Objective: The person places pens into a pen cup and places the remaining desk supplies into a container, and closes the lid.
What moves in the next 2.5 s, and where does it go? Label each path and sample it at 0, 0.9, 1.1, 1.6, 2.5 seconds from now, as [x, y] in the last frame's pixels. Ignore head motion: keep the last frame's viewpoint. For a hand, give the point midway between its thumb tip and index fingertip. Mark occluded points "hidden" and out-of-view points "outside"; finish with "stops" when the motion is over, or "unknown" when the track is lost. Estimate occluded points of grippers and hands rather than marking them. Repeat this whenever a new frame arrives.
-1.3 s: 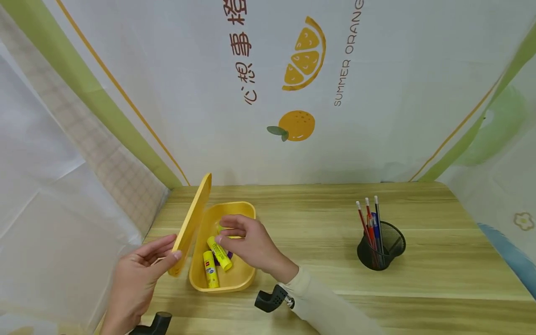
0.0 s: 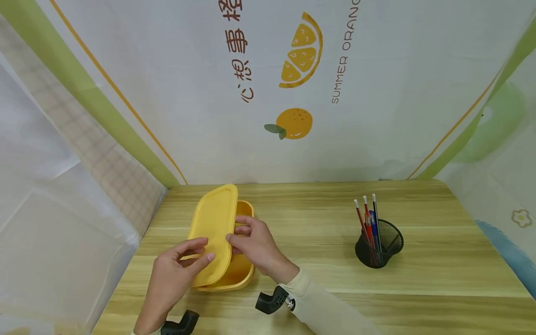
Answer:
yellow plastic lid: [213, 234] [215, 237] [217, 239] [221, 243] [221, 244]
left hand: [207, 246] [185, 243] [188, 243] [190, 246] [191, 247]
right hand: [222, 228] [235, 231] [240, 232] [245, 237] [247, 239]

